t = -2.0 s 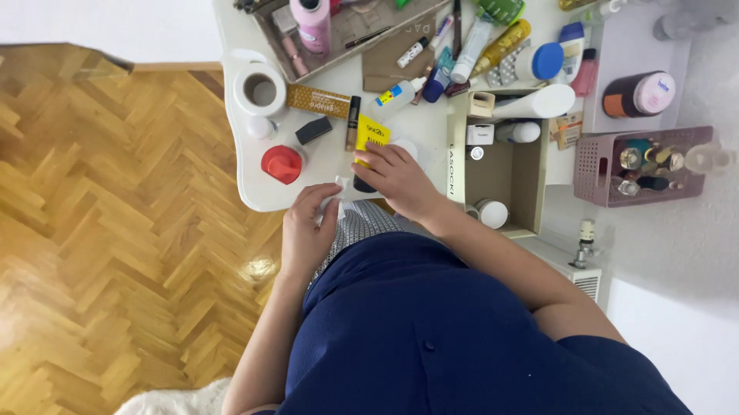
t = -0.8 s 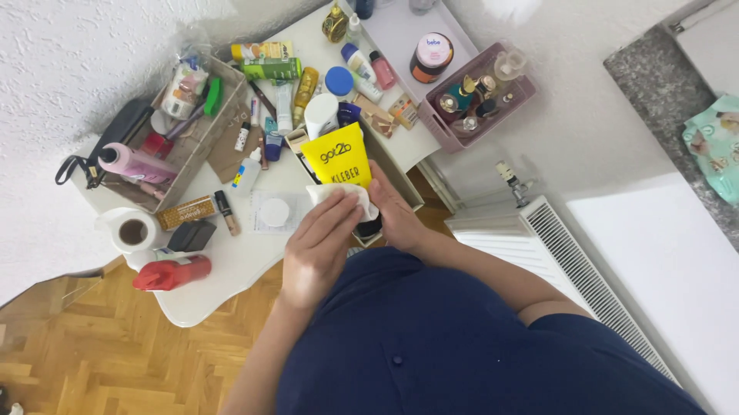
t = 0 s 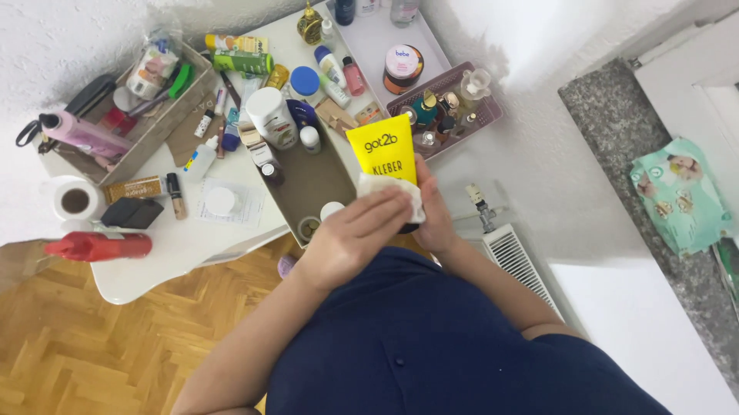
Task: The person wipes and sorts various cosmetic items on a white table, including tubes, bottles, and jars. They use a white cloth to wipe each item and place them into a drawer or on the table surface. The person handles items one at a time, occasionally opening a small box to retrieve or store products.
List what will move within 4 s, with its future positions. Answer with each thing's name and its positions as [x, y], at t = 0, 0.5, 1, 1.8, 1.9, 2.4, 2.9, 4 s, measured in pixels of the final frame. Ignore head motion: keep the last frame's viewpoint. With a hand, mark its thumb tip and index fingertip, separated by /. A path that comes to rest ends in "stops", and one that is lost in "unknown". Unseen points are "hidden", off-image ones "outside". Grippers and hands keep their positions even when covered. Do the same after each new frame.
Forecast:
yellow got2b gel tube: [387, 165] [428, 170] [397, 185] [205, 158] [182, 142] [112, 105] [114, 89] [64, 100]
white wet wipe: [393, 194] [422, 197] [354, 165] [122, 174] [31, 165] hidden hidden hidden
small red and white carton: [117, 120] [117, 120] [117, 120] [117, 120] [117, 120] [117, 120] [126, 125] [40, 121]
left hand: [400, 220]/[412, 213] [426, 227]/[438, 214] [365, 194]/[379, 178] [139, 199]/[150, 183] [49, 190]/[63, 171] [53, 156]/[46, 149] [136, 176]/[107, 144] [63, 137]/[47, 115]
right hand: [432, 176]/[396, 150] [485, 189]/[441, 153] [448, 194]/[393, 159] [233, 155]/[203, 139] [201, 147]/[180, 127] [113, 110]/[119, 90] [114, 92]/[120, 74] [73, 104]/[54, 95]

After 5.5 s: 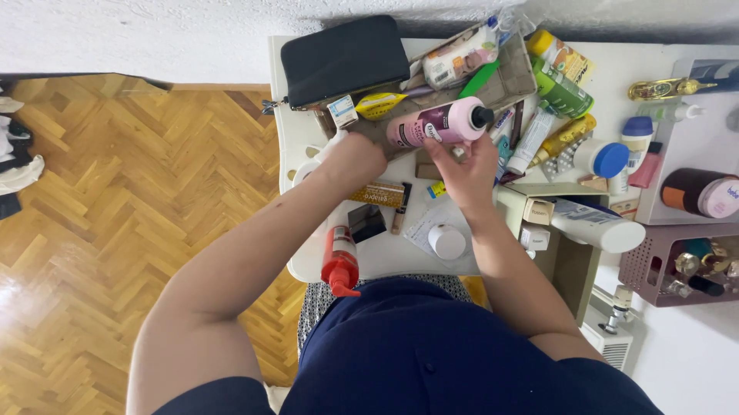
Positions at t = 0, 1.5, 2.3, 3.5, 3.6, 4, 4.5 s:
white wet wipe: hidden [303, 227] [308, 232] [257, 255] [255, 260] [263, 273] [298, 254]
pink bottle with black cap: [439, 123] [364, 142] stops
pale pink lipstick: hidden [333, 206] [334, 211] [284, 219] [280, 226] [289, 238] [334, 231]
stained cotton pad: hidden hidden hidden hidden [422, 80] [389, 250] [373, 254]
left hand: [370, 160]/[369, 165] [337, 213]/[332, 200] [336, 216]/[334, 208] [283, 221]/[277, 223] [278, 226]/[273, 229] [290, 237]/[282, 230] [339, 226]/[332, 216]
right hand: [428, 145]/[446, 129] [416, 122]/[408, 102] [414, 103]/[414, 100] [419, 90]/[420, 86] [431, 90]/[427, 89] [396, 259]/[401, 245] [445, 204]/[453, 201]

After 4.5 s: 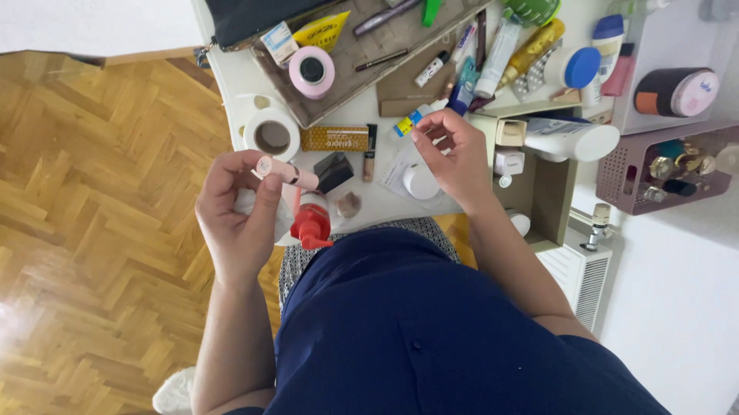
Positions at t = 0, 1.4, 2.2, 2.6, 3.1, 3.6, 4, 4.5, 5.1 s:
white wet wipe: [248, 203] [328, 145] [351, 189] [325, 180] [301, 170] [294, 166] [296, 175] [300, 190] [300, 234]
pale pink lipstick: [288, 173] [332, 124] [351, 142] [315, 140] [291, 125] [286, 123] [286, 131] [293, 143] [297, 183]
plastic bag of cotton pads: hidden [432, 9] [394, 171] stops
green hair clip bunched with makeup pens: [431, 12] [431, 12] [431, 12] outside outside [398, 6] [379, 50] [365, 60] [457, 115]
left hand: [289, 165]/[281, 156] [380, 127]/[361, 110] [355, 142]/[334, 86] [319, 139]/[301, 100] [296, 126]/[277, 87] [291, 122]/[272, 86] [291, 129]/[272, 94] [298, 140]/[282, 107] [298, 182]/[282, 148]
right hand: [412, 134]/[419, 129] outside [426, 70]/[452, 48] [437, 12]/outside [413, 8]/outside [412, 16]/outside [403, 50]/[386, 53] [392, 43]/[391, 51] [440, 123]/[452, 125]

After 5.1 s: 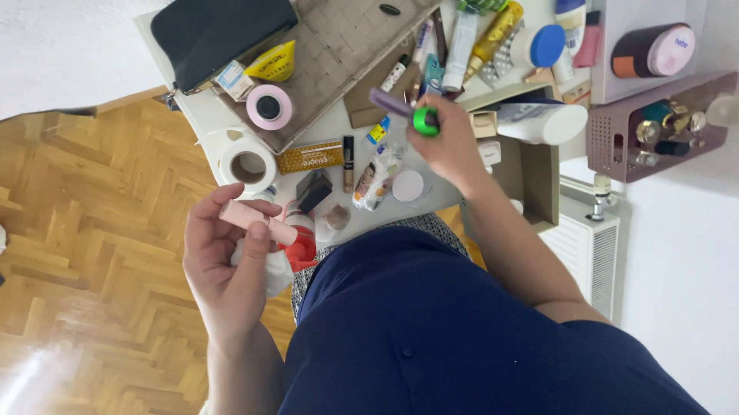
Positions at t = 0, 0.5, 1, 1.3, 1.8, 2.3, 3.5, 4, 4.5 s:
white wet wipe: [269, 270] [319, 263] [283, 252] [267, 248] [275, 227] [308, 224] [242, 232] [217, 227] [208, 200]
pink bottle with black cap: [269, 107] [269, 107] [269, 107] [269, 107] [269, 107] [269, 107] [269, 107] [291, 101] outside
pale pink lipstick: [259, 222] [325, 215] [280, 202] [254, 187] [300, 198] [436, 154] hidden hidden [440, 157]
green hair clip bunched with makeup pens: [423, 119] [427, 156] [420, 163] stops
small black hair clip: [390, 9] [390, 9] [390, 9] [384, 1] [381, 137] hidden hidden hidden hidden
left hand: [258, 222]/[241, 192] [327, 214]/[314, 178] [280, 205]/[270, 173] [255, 195]/[246, 157] [315, 198]/[294, 182] [351, 202]/[332, 162] [228, 237]/[212, 232] [209, 236]/[195, 233] [186, 206]/[194, 184]
right hand: [408, 128]/[418, 130] [412, 159]/[430, 144] [383, 18]/[390, 1] [391, 4]/[389, 7] [369, 144]/[364, 136] [434, 171]/[444, 162] [379, 98]/[389, 63] [292, 124]/[284, 87] outside

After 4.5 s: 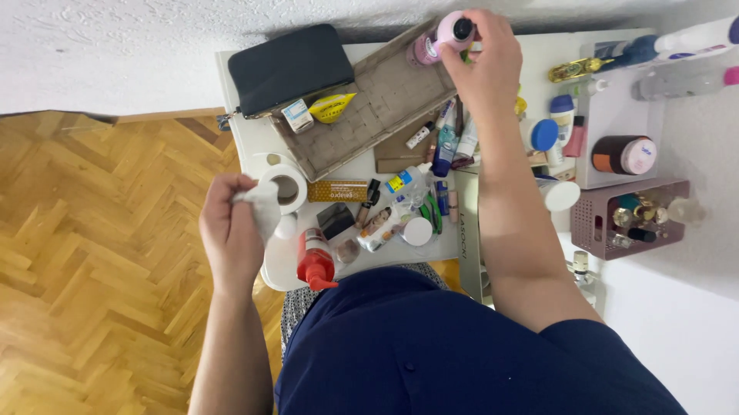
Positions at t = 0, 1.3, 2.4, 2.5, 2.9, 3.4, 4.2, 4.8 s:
white wet wipe: [262, 206] [151, 197] [291, 181] [297, 176] [309, 156] [392, 158] [431, 230] [377, 255]
pink bottle with black cap: [442, 38] [414, 26] stops
black zip wallet: [290, 68] [200, 94] [348, 148] [339, 146] stops
woven beige basket: [369, 98] [336, 65] [329, 65] stops
green avocado spray bottle: [493, 80] [493, 80] [493, 80] [493, 80] [482, 71] [463, 131] [407, 262] [426, 297]
left hand: [241, 209]/[255, 190] [154, 161]/[151, 165] [300, 183]/[306, 152] [310, 176]/[309, 142] [297, 167]/[308, 138] [386, 173]/[392, 144] [440, 245]/[428, 196] [414, 266]/[428, 219]
right hand: [444, 45]/[460, 20] [339, 110]/[330, 109] [427, 155]/[406, 123] [448, 117]/[441, 89] [485, 87]/[491, 51] [469, 140]/[473, 101] [435, 244]/[427, 179] [443, 284]/[389, 248]

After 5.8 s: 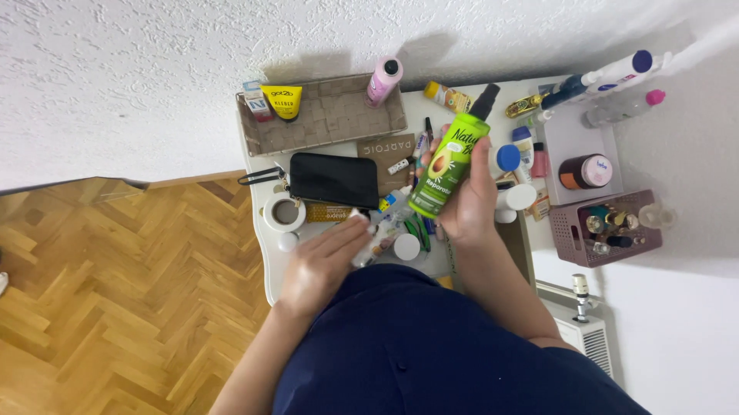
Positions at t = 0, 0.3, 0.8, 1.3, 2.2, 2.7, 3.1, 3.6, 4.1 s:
white wet wipe: [365, 236] [293, 245] [271, 244] [273, 226] [296, 201] [297, 170] [319, 179] [355, 201] [330, 187]
green avocado spray bottle: [453, 157] [424, 120] [354, 82] stops
yellow-orange cream tube: [448, 97] [448, 97] [448, 97] [448, 97] [443, 89] [364, 175] [352, 201] [332, 190] [341, 198]
left hand: [364, 248]/[372, 235] [292, 239]/[299, 229] [278, 230]/[277, 224] [283, 213]/[282, 208] [280, 195]/[282, 193] [282, 187]/[281, 148] [350, 219]/[367, 208] [376, 233]/[391, 235] [363, 215]/[368, 213]
right hand: [487, 141]/[443, 132] [423, 118]/[429, 107] [353, 91]/[356, 65] [389, 61]/[393, 59] [436, 111]/[456, 100] [382, 195]/[374, 159] [374, 227]/[364, 190] [378, 226]/[354, 188] [374, 225]/[354, 188]

